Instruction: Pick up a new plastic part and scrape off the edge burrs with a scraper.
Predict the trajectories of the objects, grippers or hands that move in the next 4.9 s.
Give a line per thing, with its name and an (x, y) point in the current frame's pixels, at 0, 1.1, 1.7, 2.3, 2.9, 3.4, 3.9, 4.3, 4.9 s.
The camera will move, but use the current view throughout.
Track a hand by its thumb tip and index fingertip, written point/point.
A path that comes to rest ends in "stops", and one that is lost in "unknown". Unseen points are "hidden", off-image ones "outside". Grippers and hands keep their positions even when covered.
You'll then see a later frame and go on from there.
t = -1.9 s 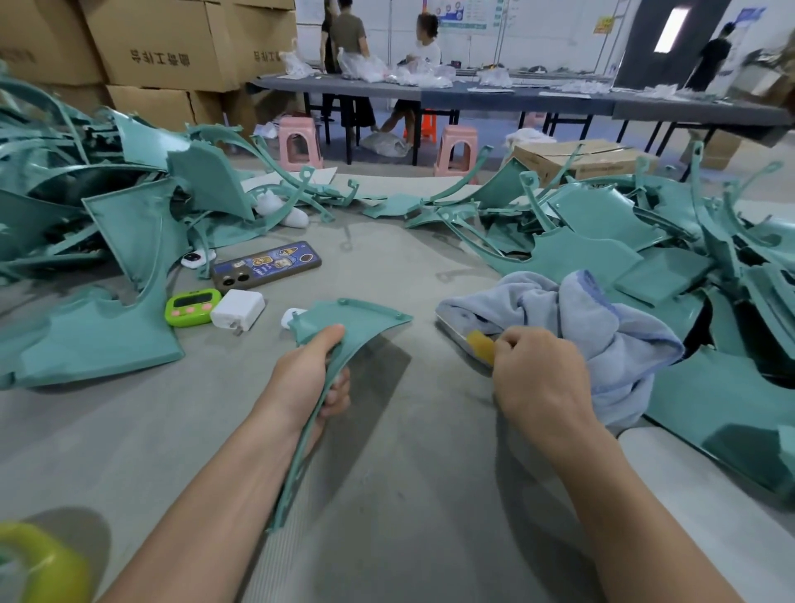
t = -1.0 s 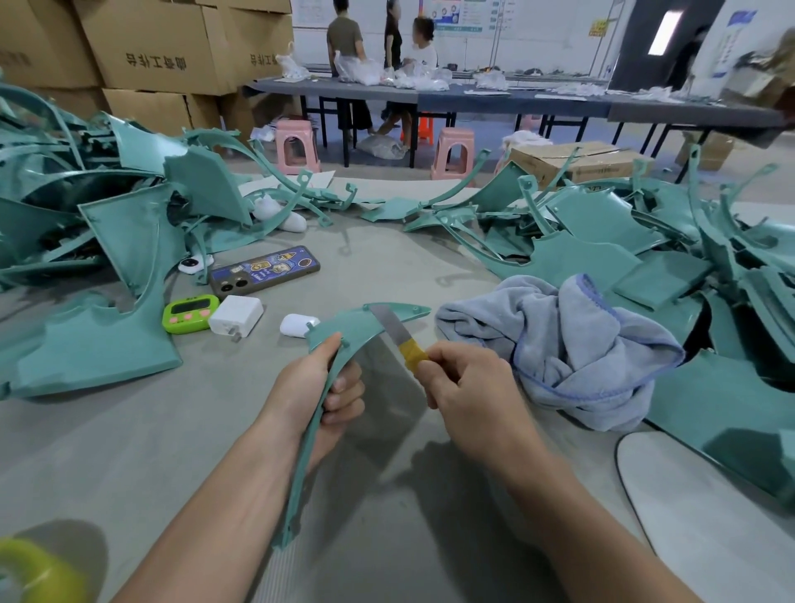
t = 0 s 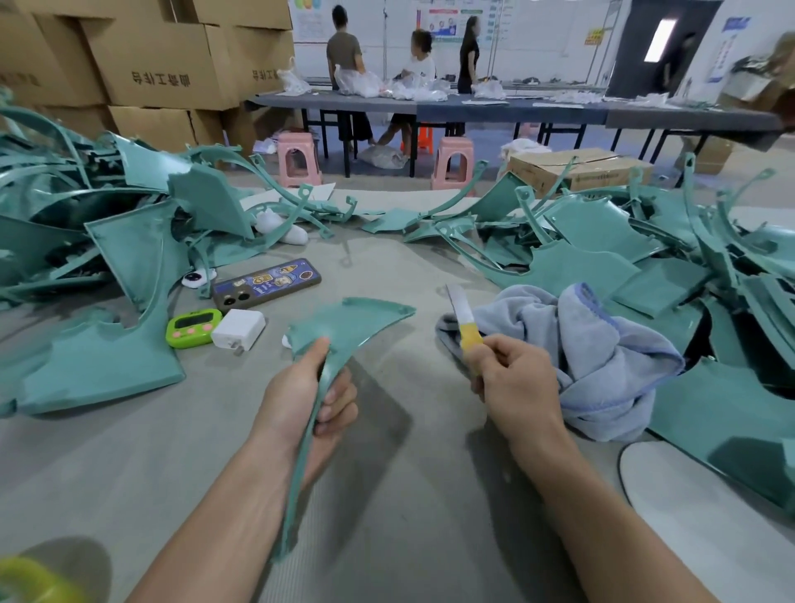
teal plastic part with long curved arm: (342, 336) (405, 393) (359, 354) (382, 355) (356, 369) (342, 373) (337, 375) (402, 367) (415, 355)
yellow-handled scraper: (468, 329) (448, 379) (537, 319) (471, 315) (481, 315) (431, 351) (487, 328) (473, 327) (513, 310)
left hand: (330, 340)/(331, 374) (355, 359)/(357, 362) (334, 334)/(354, 337) (366, 361)/(375, 337) (329, 362)/(335, 349) (316, 360)/(321, 341) (312, 367)/(319, 343) (363, 402)/(407, 380) (375, 365)/(354, 338)
right hand: (474, 349)/(469, 371) (462, 408)/(469, 413) (526, 314)/(526, 324) (484, 328)/(488, 352) (493, 325)/(495, 350) (449, 362)/(466, 385) (497, 336)/(500, 366) (466, 347)/(457, 360) (492, 326)/(479, 330)

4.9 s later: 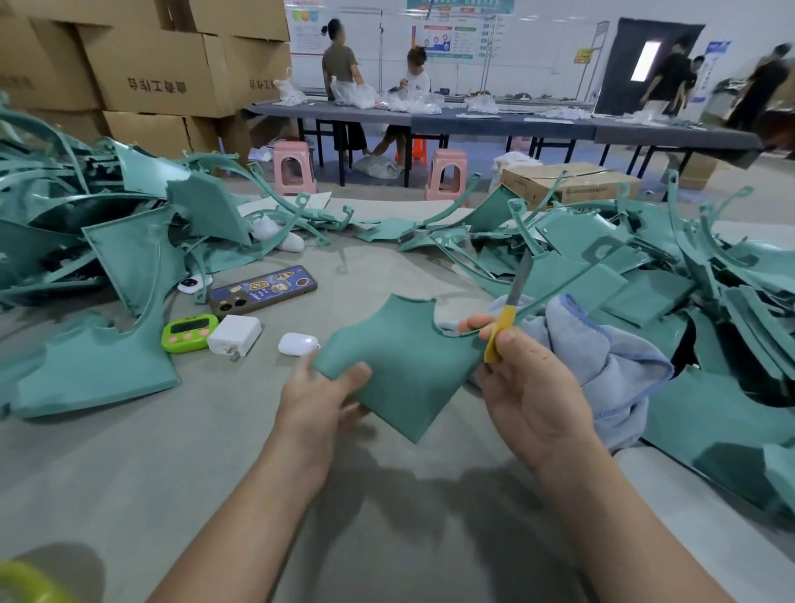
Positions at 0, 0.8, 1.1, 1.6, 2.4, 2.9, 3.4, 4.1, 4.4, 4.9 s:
teal plastic part with long curved arm: (410, 361) (365, 351) (347, 360) (351, 361) (378, 341) (370, 346) (373, 345) (377, 343) (308, 319) (341, 342)
yellow-handled scraper: (506, 317) (511, 334) (488, 334) (512, 327) (437, 343) (416, 343) (427, 339) (455, 328) (475, 323) (396, 371)
left hand: (371, 371)/(350, 344) (350, 370)/(339, 332) (337, 370)/(324, 346) (338, 371)/(330, 347) (350, 366)/(330, 389) (351, 366)/(336, 382) (353, 361)/(373, 348) (351, 366)/(360, 380) (306, 335)/(284, 308) (337, 376)/(333, 337)
right hand: (486, 333)/(473, 337) (524, 339)/(518, 362) (503, 339)/(499, 364) (526, 334)/(524, 364) (442, 360)/(441, 381) (429, 357)/(427, 381) (444, 351)/(444, 378) (464, 339)/(455, 358) (484, 342)/(467, 360) (410, 384)/(411, 411)

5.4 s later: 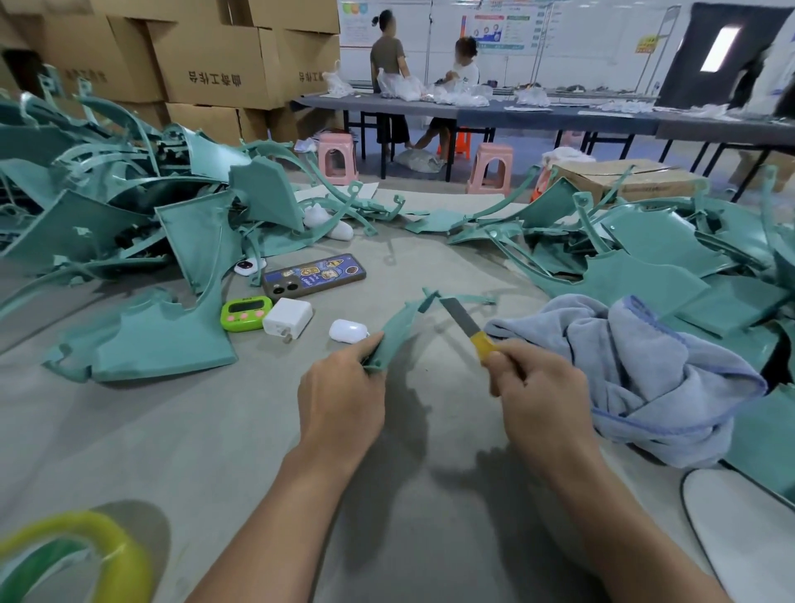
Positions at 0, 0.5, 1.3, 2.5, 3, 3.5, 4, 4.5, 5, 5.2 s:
teal plastic part with long curved arm: (397, 329) (400, 329) (360, 290) (438, 347) (418, 344) (430, 343) (431, 354) (432, 359) (477, 323) (506, 327)
yellow-handled scraper: (479, 341) (446, 368) (510, 330) (574, 322) (533, 347) (514, 346) (521, 369) (512, 345) (582, 304) (475, 338)
left hand: (377, 359)/(389, 327) (373, 364)/(389, 329) (361, 333)/(354, 367) (414, 336)/(410, 333) (396, 339)/(394, 344) (395, 335)/(395, 336) (408, 345)/(407, 343) (417, 351)/(406, 325) (382, 344)/(383, 334) (408, 356)/(413, 355)
right hand: (489, 356)/(497, 384) (463, 377)/(466, 397) (514, 345)/(496, 355) (561, 340)/(549, 344) (538, 363)/(536, 382) (516, 365)/(509, 385) (531, 377)/(527, 404) (507, 355)/(500, 367) (584, 321)/(561, 343) (486, 351)/(482, 370)

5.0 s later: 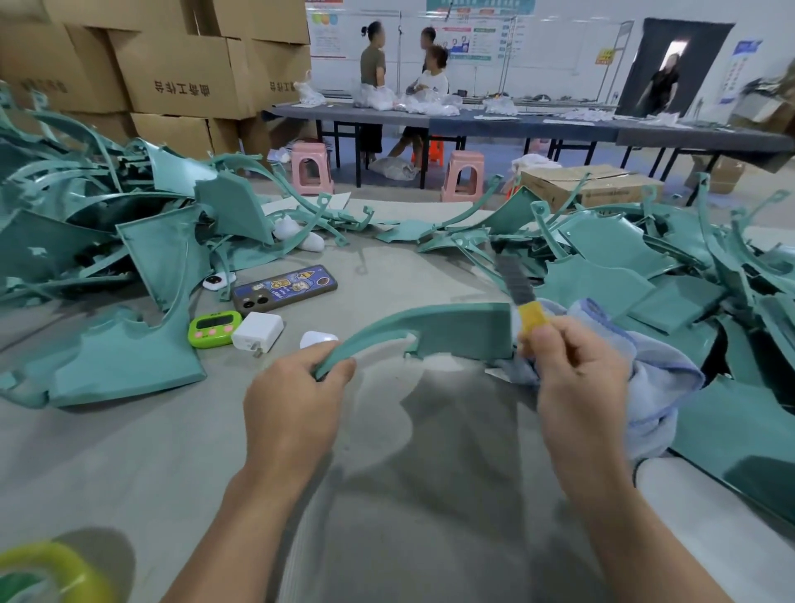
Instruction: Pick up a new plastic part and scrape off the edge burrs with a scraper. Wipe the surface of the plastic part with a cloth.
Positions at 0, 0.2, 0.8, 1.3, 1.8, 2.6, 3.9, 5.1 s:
teal plastic part with long curved arm: (441, 331) (467, 334) (441, 335) (403, 349) (369, 300) (393, 289) (442, 327) (388, 320)
yellow-handled scraper: (529, 311) (434, 347) (536, 322) (492, 341) (455, 402) (457, 421) stops
light blue cloth: (615, 373) (615, 373) (615, 373) (615, 373) (615, 373) (596, 312) (517, 375) (534, 395)
left hand: (349, 356)/(350, 345) (375, 366)/(379, 365) (363, 365)/(363, 355) (364, 380)/(347, 326) (326, 313)/(338, 294) (370, 295)/(376, 263) (420, 344)/(415, 320) (365, 318)/(391, 306)
right hand: (536, 326)/(517, 347) (447, 359)/(445, 377) (531, 329)/(520, 325) (491, 351)/(478, 356) (468, 384)/(468, 416) (549, 258)/(539, 234) (473, 306)/(469, 328) (451, 365)/(448, 379)

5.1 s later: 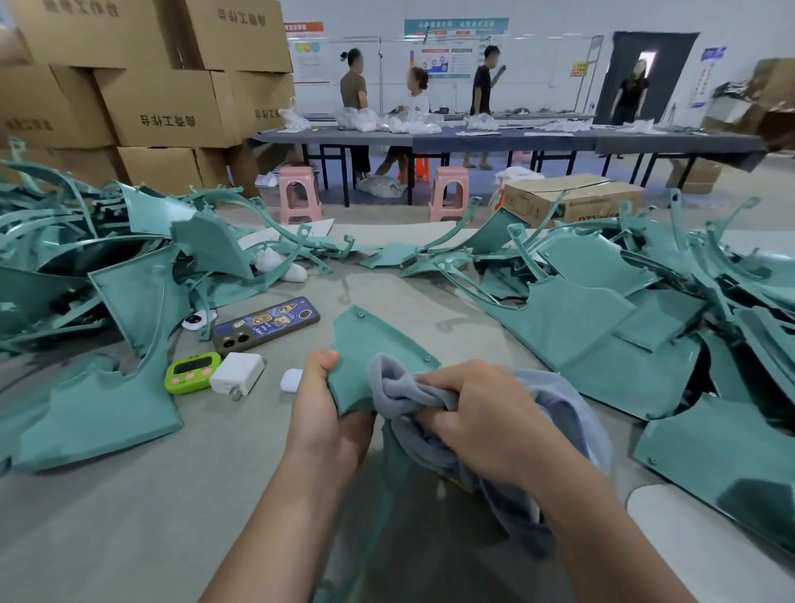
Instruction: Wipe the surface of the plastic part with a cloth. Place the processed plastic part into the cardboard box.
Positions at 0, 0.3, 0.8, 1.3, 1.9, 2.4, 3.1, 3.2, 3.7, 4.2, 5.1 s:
teal plastic part with long curved arm: (366, 358) (360, 359) (336, 367) (356, 371) (334, 366) (333, 376) (345, 362) (350, 358) (385, 344) (421, 308) outside
light blue cloth: (509, 441) (502, 440) (493, 445) (478, 469) (536, 383) (498, 456) (489, 452) stops
left hand: (343, 357)/(368, 344) (324, 359)/(329, 354) (294, 359)/(300, 364) (313, 362)/(316, 364) (281, 370)/(284, 383) (279, 365)/(265, 340) (311, 346)/(286, 320) (330, 348)/(302, 311) (319, 339)/(341, 369) (362, 322)/(385, 310) outside
right hand: (431, 404)/(427, 419) (404, 421)/(413, 427) (372, 445)/(379, 447) (405, 540)/(372, 517) (568, 302)/(570, 323) (370, 463)/(356, 451) (366, 422)/(366, 362) (369, 444)/(377, 362) (426, 426)/(393, 402) (490, 402)/(441, 382) outside

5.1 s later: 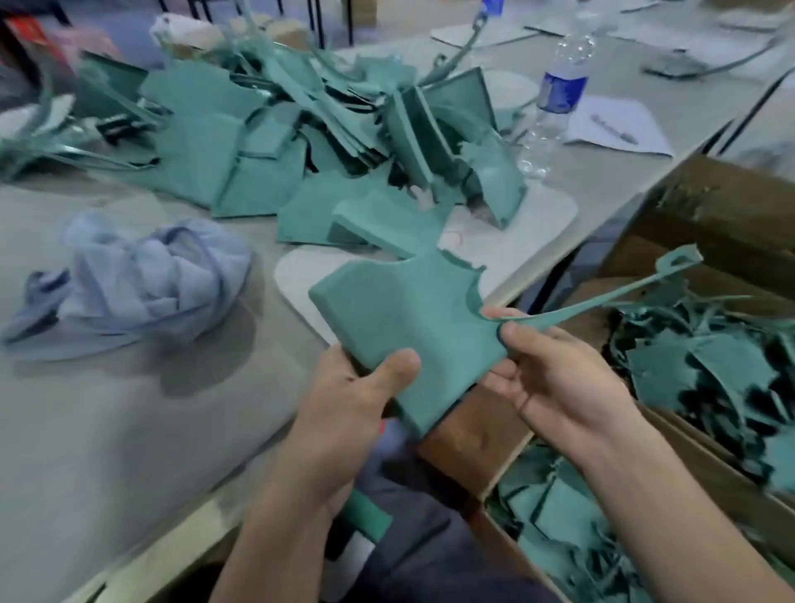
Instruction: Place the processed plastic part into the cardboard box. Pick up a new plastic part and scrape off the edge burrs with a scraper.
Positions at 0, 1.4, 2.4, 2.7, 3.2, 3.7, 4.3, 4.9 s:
light blue cloth: (137, 283) (137, 283) (137, 283) (137, 283) (137, 283) (137, 283) (142, 299) (179, 203)
teal plastic part with long curved arm: (196, 155) (196, 155) (210, 155) (183, 193) outside outside outside outside
left hand: (428, 358)/(415, 333) (194, 280)/(217, 267) outside outside outside outside outside outside
right hand: (497, 333)/(480, 317) (256, 311)/(225, 301) (132, 196)/(148, 173) (133, 184)/(133, 177) outside outside (93, 270)/(86, 267) (113, 322)/(136, 314)

